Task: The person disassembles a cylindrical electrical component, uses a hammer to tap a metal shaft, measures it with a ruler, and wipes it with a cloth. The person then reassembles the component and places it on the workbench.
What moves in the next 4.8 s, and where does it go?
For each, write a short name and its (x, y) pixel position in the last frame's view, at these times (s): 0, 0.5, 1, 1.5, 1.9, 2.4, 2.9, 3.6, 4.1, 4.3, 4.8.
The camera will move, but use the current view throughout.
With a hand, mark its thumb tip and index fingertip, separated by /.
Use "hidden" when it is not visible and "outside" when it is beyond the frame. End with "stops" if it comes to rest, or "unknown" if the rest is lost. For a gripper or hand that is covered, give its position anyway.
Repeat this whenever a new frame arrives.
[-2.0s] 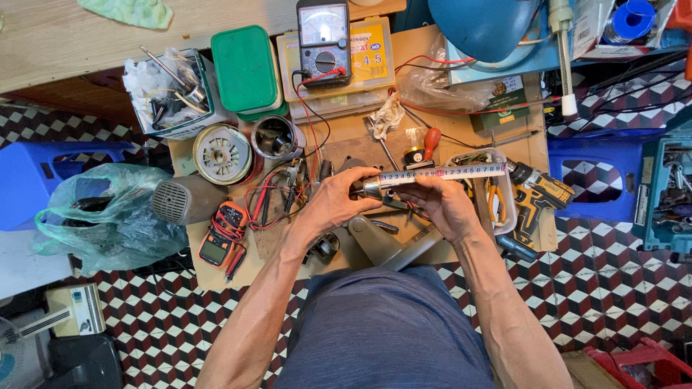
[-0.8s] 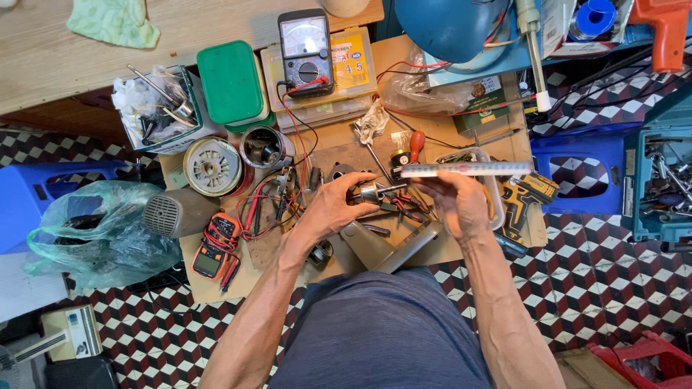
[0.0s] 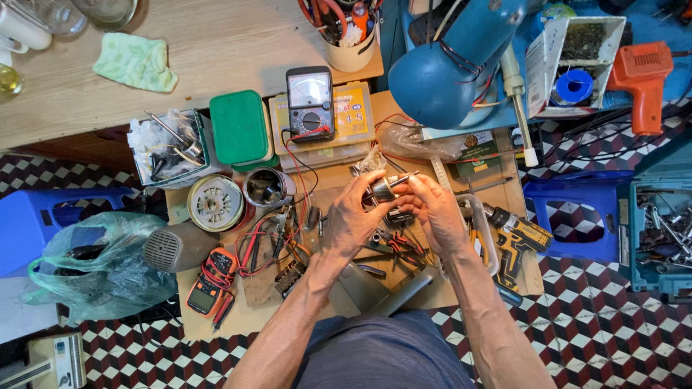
cylindrical metal motor rotor: (382, 190) (393, 161) (410, 151) (417, 144) (419, 144) (415, 143) (407, 147) (385, 165) (308, 213) (313, 216) (351, 215)
worn steel motor shaft: (394, 184) (400, 160) (391, 149) (396, 143) (398, 143) (395, 142) (390, 146) (363, 161) (293, 209) (297, 214) (340, 219)
left hand: (393, 204)/(380, 173) (391, 179)/(384, 145) (369, 144)/(379, 139) (371, 137)/(386, 135) (374, 139)/(386, 133) (369, 135)/(385, 135) (363, 142)/(375, 141) (344, 155)/(354, 153) (288, 204)/(291, 203) (276, 211)/(286, 210) (295, 227)/(322, 227)
right hand: (415, 181)/(404, 182) (413, 162)/(408, 159) (433, 153)/(425, 149) (439, 150)/(429, 145) (444, 150)/(440, 145) (441, 149)/(436, 143) (439, 148)/(428, 141) (423, 166)/(413, 155) (421, 200)/(418, 189) (414, 221)/(412, 208) (341, 230)/(350, 197)

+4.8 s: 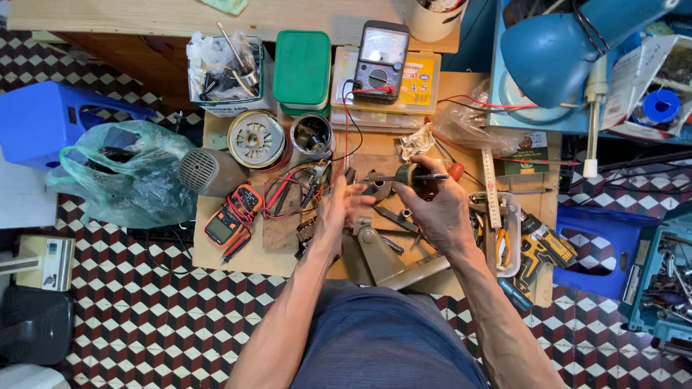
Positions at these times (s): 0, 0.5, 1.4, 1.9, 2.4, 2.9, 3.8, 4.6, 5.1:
cylindrical metal motor rotor: (410, 178) (404, 178) (380, 183) (383, 180) (387, 182) (394, 179) (398, 180) stops
worn steel motor shaft: (398, 179) (414, 176) (381, 181) (384, 178) (387, 180) (396, 178) (400, 179) stops
wooden-handled hammer: (478, 232) (478, 232) (478, 232) (513, 241) (515, 238) (470, 238) (527, 236) (405, 191) (409, 200)
left hand: (340, 181)/(362, 190) (363, 205)/(357, 192) (389, 202)/(375, 166) (395, 191)/(383, 170) (398, 193)/(390, 170) (407, 194)/(398, 168) stops
right hand: (397, 189)/(412, 161) (387, 185)/(406, 157) (413, 209)/(428, 184) (481, 265)/(482, 259) (503, 265)/(515, 253) (446, 276)/(451, 276) (462, 256)/(491, 245) (422, 227)/(435, 225) (421, 235)/(434, 240)

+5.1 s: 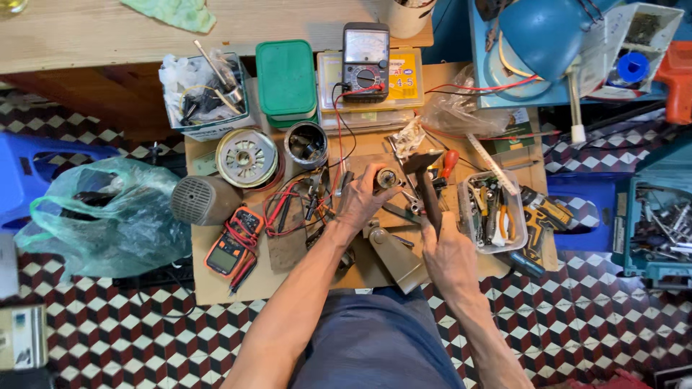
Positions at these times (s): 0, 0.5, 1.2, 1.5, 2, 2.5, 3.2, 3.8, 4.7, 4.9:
wooden-handled hammer: (426, 189) (417, 198) (416, 199) (510, 191) (428, 194) (422, 202) (444, 192) (421, 195) (408, 197) (401, 193)
right hand: (421, 225)/(433, 227) (427, 223)/(437, 224) (417, 230)/(426, 228) (464, 227)/(470, 230) (424, 226)/(433, 231) (419, 229)/(431, 233) (431, 226)/(440, 233) (417, 218)/(426, 203) (407, 219)/(414, 207) (404, 216)/(411, 210)

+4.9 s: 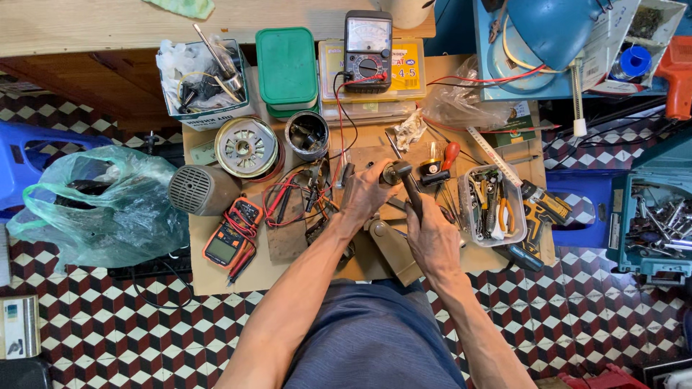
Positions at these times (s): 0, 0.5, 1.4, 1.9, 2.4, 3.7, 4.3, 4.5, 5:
cylindrical metal motor rotor: (390, 175) (391, 175) (392, 174) (391, 170) (344, 162) (340, 205) (340, 218) stops
worn steel motor shaft: (392, 176) (392, 174) hidden hidden hidden (444, 118) (370, 129) stops
wooden-handled hammer: (409, 186) (443, 188) (413, 187) (434, 197) (506, 219) (484, 197) stops
left hand: (401, 186)/(397, 164) (402, 183)/(392, 162) (404, 185)/(397, 164) (404, 177)/(394, 157) (363, 168)/(347, 152) (356, 207)/(341, 195) (357, 218)/(341, 209) (357, 219)/(342, 210) (352, 218)/(336, 209)
right hand: (410, 209)/(417, 204) (427, 212)/(434, 208) (416, 207)/(420, 185) (425, 209)/(439, 191) (498, 229)/(517, 227) (467, 116)/(462, 120) (397, 128)/(394, 128) (405, 148)/(404, 147) (404, 176)/(409, 174)

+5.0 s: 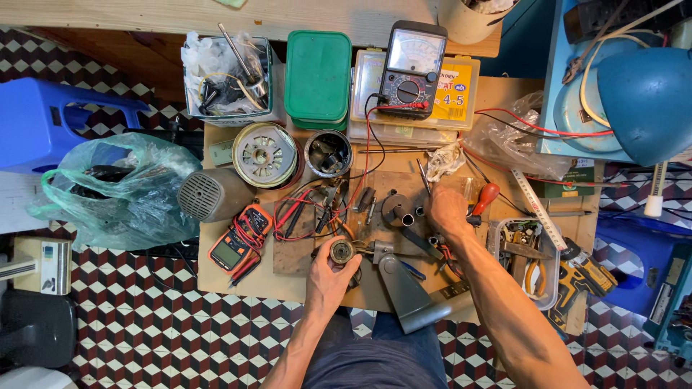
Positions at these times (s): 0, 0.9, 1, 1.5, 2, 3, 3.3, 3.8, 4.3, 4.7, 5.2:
cylindrical metal motor rotor: (341, 253) (352, 220) (371, 213) (414, 228) (413, 229) (414, 230) (420, 232) (499, 275) (505, 281) (502, 281) (490, 277)
shiny steel motor shaft: (426, 184) (530, 215) (547, 250) (555, 294) (558, 305) (537, 311) (521, 291) hidden hidden hidden hidden
left hand: (358, 257)/(344, 239) (362, 225)/(364, 213) (374, 217)/(381, 212) (421, 237)/(421, 222) (410, 231)/(418, 228) (400, 220)/(423, 231) (422, 231)/(431, 230) (520, 302)/(503, 257) (528, 311)/(501, 270) (530, 313)/(500, 274) (517, 305)/(493, 263)
right hand: (432, 198)/(438, 196) (495, 206)/(503, 202) (520, 223)/(523, 220) (525, 259)/(526, 253) (520, 263)/(519, 255) (482, 259)/(487, 249) (485, 263)/(487, 257) (497, 270)/(482, 251) (497, 274)/(483, 254) (500, 274)/(484, 253) (504, 275)/(490, 258)

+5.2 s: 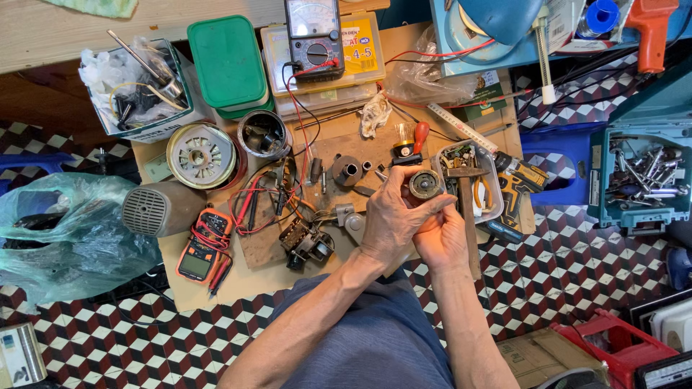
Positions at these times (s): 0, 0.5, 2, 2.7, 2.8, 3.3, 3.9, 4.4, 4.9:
cylindrical metal motor rotor: (424, 186) (432, 191) (418, 112) (412, 113) (411, 114) (411, 118) (410, 119) (411, 122) (415, 129)
shiny steel motor shaft: hidden hidden (453, 102) (446, 102) (445, 103) (444, 101) (443, 102) (440, 108) (435, 112)
left hand: (451, 200)/(424, 174) (459, 210)/(428, 177) (426, 124)/(422, 96) (411, 107)/(414, 98) (408, 107)/(412, 99) (404, 113)/(410, 103) (409, 114)/(410, 104) (399, 116)/(409, 108) (410, 126)/(402, 98)
right hand: (450, 193)/(434, 182) (441, 192)/(430, 182) (439, 119)/(433, 129) (434, 117)/(427, 122) (434, 117)/(428, 123) (435, 118)/(428, 128) (434, 120)/(425, 123) (432, 124)/(425, 133) (434, 128)/(422, 131)

